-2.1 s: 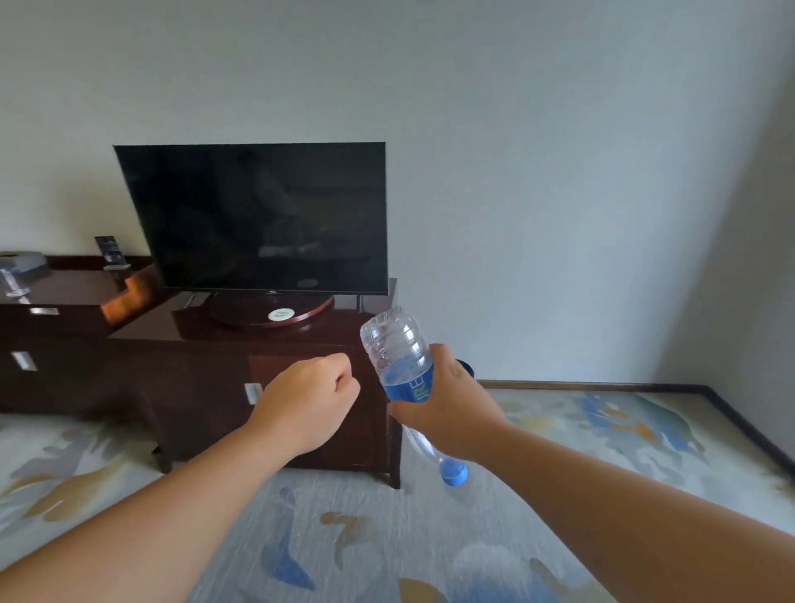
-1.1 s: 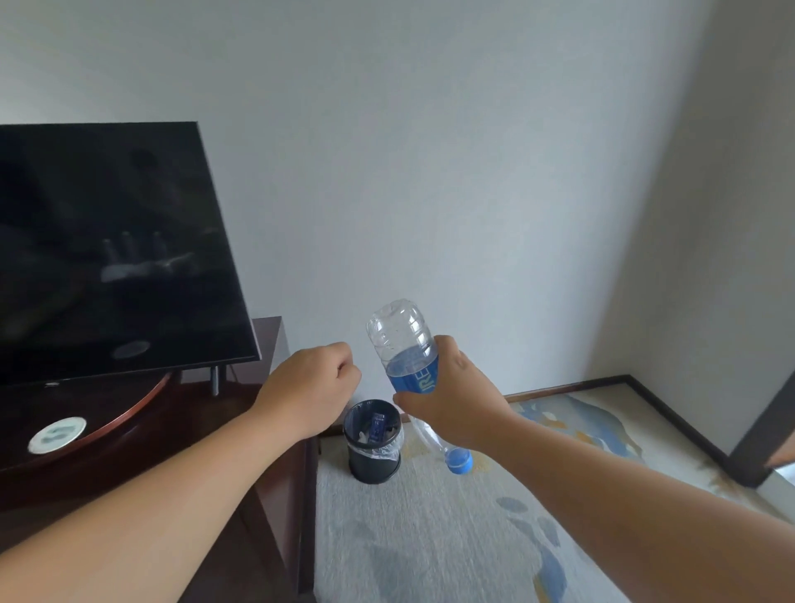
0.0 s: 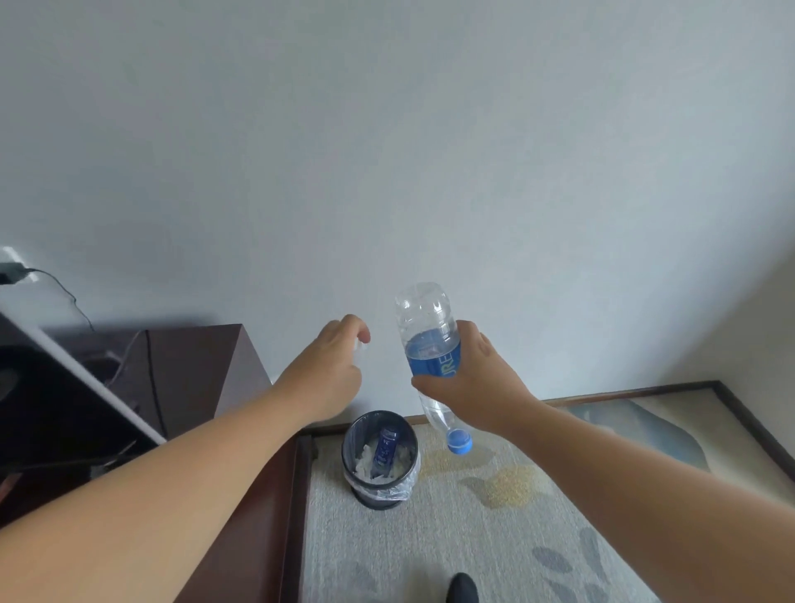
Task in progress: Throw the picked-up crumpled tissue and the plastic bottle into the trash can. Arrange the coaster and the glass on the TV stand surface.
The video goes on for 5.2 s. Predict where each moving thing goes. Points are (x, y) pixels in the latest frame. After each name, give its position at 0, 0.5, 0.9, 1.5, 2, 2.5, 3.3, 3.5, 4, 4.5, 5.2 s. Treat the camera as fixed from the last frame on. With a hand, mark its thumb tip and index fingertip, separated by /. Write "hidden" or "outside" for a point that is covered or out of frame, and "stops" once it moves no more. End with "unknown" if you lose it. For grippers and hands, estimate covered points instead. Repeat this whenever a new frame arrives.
clear plastic bottle with blue label: (434, 358) (407, 341) (401, 377) (397, 423) (367, 462) (367, 462) (367, 462) (367, 462) (367, 462) hidden hidden
crumpled white tissue: (358, 344) (364, 333) (362, 365) (359, 417) hidden hidden hidden hidden hidden hidden hidden
left hand: (347, 359)/(366, 337) (357, 341)/(363, 323) (357, 373)/(359, 360) (355, 421)/(356, 412) (353, 422)/(349, 411) (362, 387)/(359, 377) (316, 358)/(300, 330) (253, 413)/(226, 371) outside unknown
right hand: (415, 374)/(440, 335) (404, 331)/(412, 304) (388, 363)/(396, 340) (381, 415)/(388, 394) (387, 421)/(395, 394) (391, 371)/(393, 352) (349, 345)/(342, 316) (295, 388)/(283, 345) outside unknown

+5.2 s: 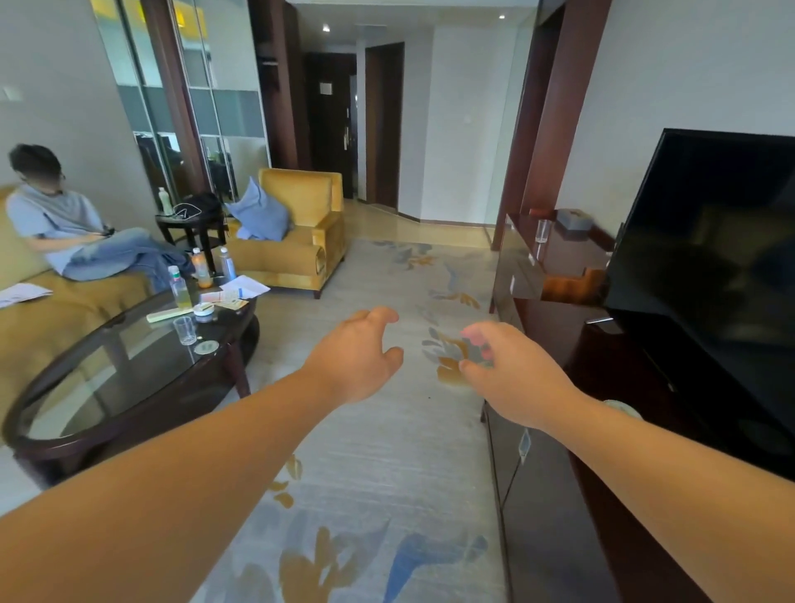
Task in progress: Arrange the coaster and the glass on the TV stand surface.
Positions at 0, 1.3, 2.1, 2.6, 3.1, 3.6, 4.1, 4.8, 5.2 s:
round white coaster with green logo: (622, 412) (622, 412) (622, 412) (617, 419) (614, 396) (607, 298) (553, 237) (516, 214) (519, 206)
left hand: (400, 342)/(395, 308) (581, 330)/(586, 315) (603, 375)/(612, 368) (604, 384)/(613, 380) (603, 372)/(611, 365) (579, 287)/(584, 276) (530, 229)/(534, 218) (499, 208)/(503, 199) (506, 200)/(509, 191)
right hand: (459, 356)/(459, 324) (613, 342)/(620, 329) (616, 402)/(632, 397) (616, 417)/(638, 412) (630, 395)/(629, 389) (615, 296)/(610, 289) (556, 232)/(554, 228) (518, 210)/(516, 206) (522, 202)/(520, 200)

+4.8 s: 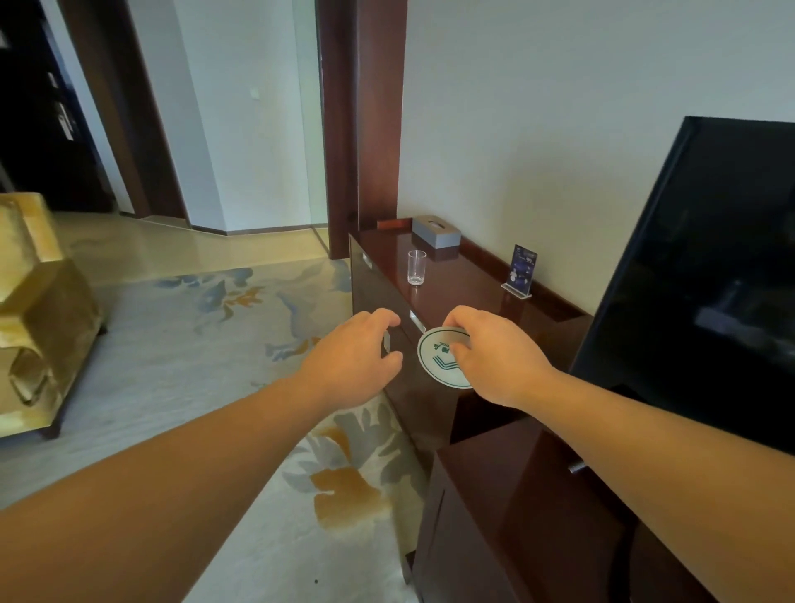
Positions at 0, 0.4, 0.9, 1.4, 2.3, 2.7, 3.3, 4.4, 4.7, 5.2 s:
round white coaster with green logo: (448, 357) (424, 297) (393, 263) (401, 253) (429, 240) (430, 242) (453, 229) (476, 254) (487, 267) (491, 277)
left hand: (401, 344)/(398, 309) (391, 287)/(389, 261) (367, 254)/(369, 238) (374, 242)/(379, 231) (408, 235)/(415, 225) (413, 235)/(423, 229) (440, 228)/(450, 222) (480, 244)/(480, 244) (475, 267)/(491, 260) (481, 275)/(487, 271)
right hand: (450, 343)/(444, 335) (425, 285)/(420, 281) (395, 261)/(392, 249) (402, 252)/(400, 241) (434, 234)/(431, 232) (436, 236)/(434, 235) (461, 224)/(458, 223) (482, 258)/(479, 257) (487, 268)/(485, 269) (487, 279)/(498, 280)

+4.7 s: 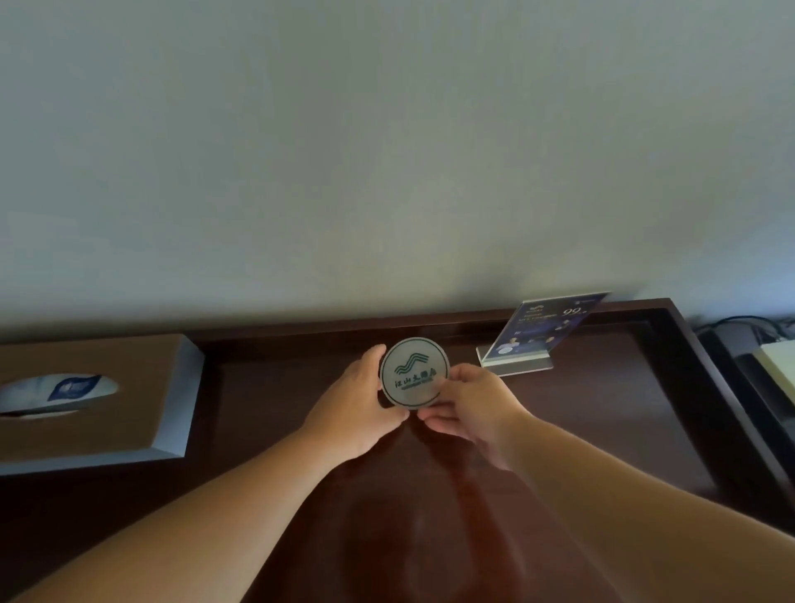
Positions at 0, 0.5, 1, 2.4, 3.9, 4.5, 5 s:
clear drinking glass: outside outside outside outside outside (456, 503) (431, 355)
left hand: (410, 408)/(388, 342) (413, 395)/(394, 363) (416, 389)/(407, 350) (326, 579)/(312, 508) outside outside/(284, 514) (341, 433)/(336, 385)
right hand: (437, 383)/(430, 384) (434, 388)/(442, 360) (432, 393)/(447, 364) outside/(485, 531) outside (419, 539)/(470, 452) (407, 374)/(434, 322)

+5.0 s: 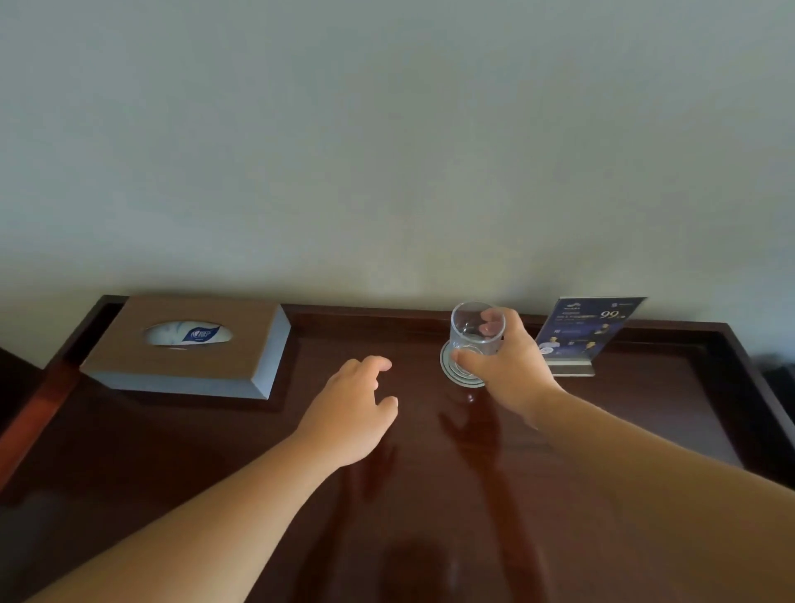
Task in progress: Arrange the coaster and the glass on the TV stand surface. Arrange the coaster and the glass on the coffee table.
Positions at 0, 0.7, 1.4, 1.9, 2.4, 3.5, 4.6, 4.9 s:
left hand: (394, 387)/(393, 352) (395, 378)/(395, 349) (427, 388)/(429, 351) outside/(614, 537) unknown
right hand: (452, 350)/(480, 312) (455, 347)/(478, 311) (491, 381)/(530, 339) outside unknown

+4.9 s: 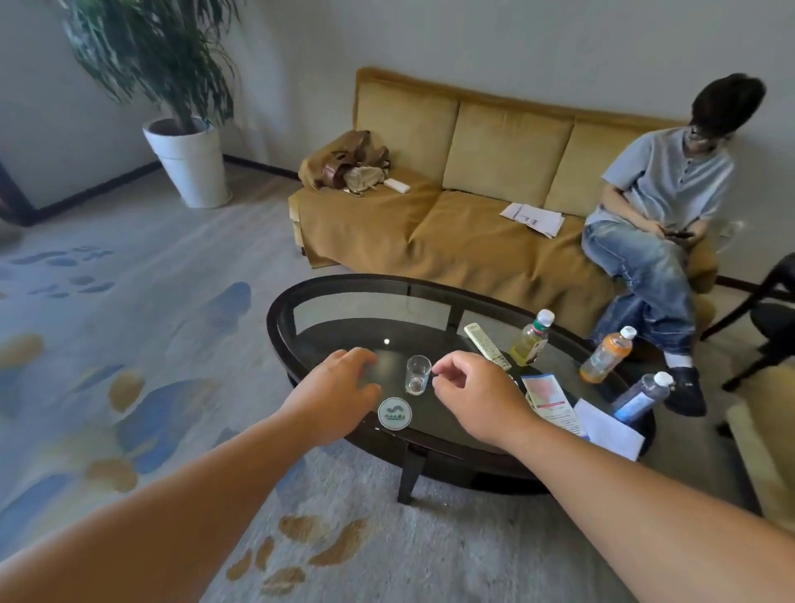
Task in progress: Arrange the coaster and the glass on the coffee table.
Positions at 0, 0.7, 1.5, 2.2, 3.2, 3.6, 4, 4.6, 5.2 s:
round white coaster with green logo: (394, 413) (394, 413) (394, 413) (394, 413) (395, 413) (397, 416) (398, 411) (385, 381) (386, 379)
left hand: (377, 376)/(378, 347) (389, 339)/(390, 323) (406, 356)/(408, 345) (396, 400)/(394, 388) (394, 410)/(384, 397) (394, 414)/(379, 401) (387, 400)/(386, 399) (382, 370)/(382, 370) (384, 370)/(384, 369)
right hand: (435, 377)/(431, 374) (438, 345)/(439, 337) (435, 351)/(437, 343) (422, 390)/(428, 380) (420, 397)/(427, 384) (416, 399)/(423, 386) (416, 396)/(425, 382) (406, 383)/(433, 363) (403, 379)/(420, 361)

